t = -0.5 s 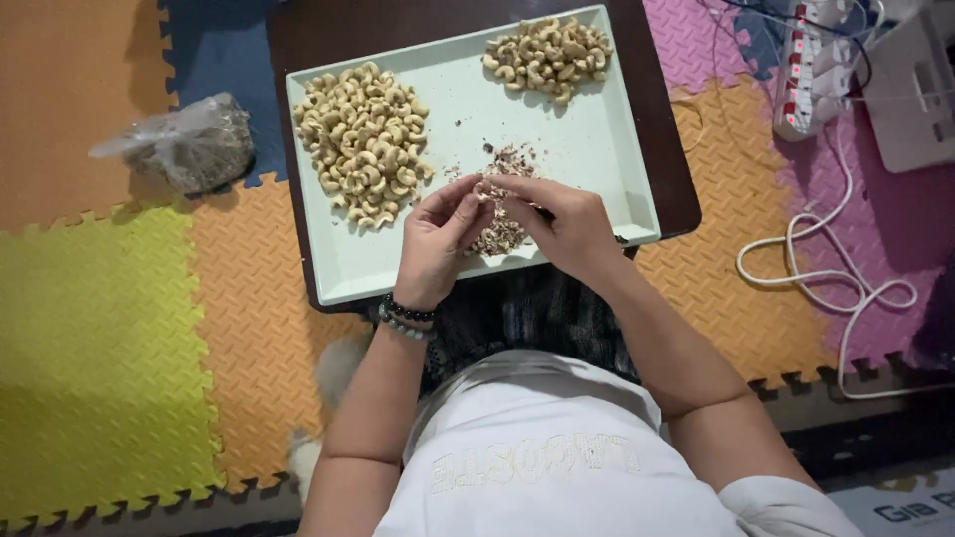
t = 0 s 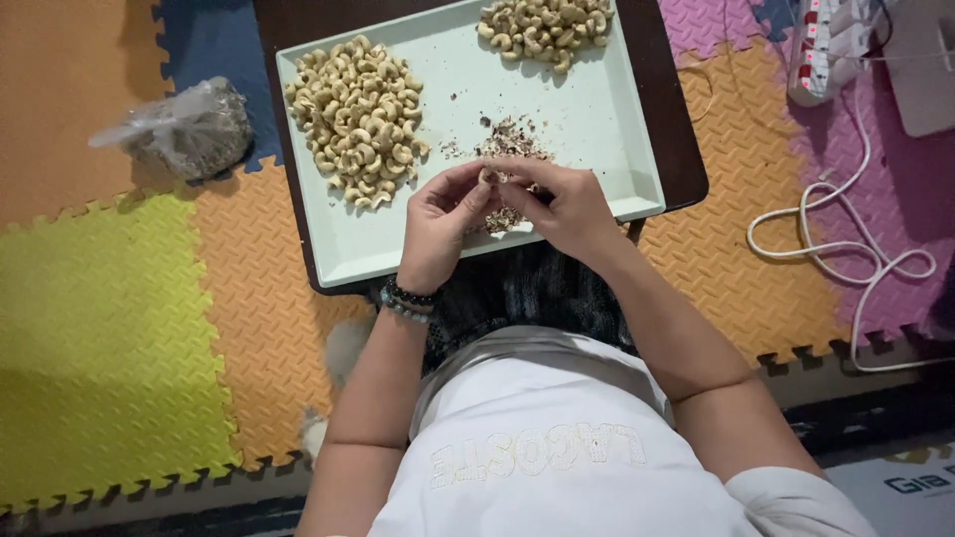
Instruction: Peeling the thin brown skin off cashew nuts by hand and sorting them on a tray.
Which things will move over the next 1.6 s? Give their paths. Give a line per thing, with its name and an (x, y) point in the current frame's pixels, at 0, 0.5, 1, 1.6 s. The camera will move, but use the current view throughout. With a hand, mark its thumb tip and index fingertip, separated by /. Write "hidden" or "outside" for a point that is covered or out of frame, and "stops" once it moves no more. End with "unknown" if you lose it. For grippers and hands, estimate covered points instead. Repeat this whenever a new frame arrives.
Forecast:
right hand: (507, 190)/(491, 162) (507, 183)/(492, 175) (499, 189)/(485, 172) (519, 171)/(505, 158)

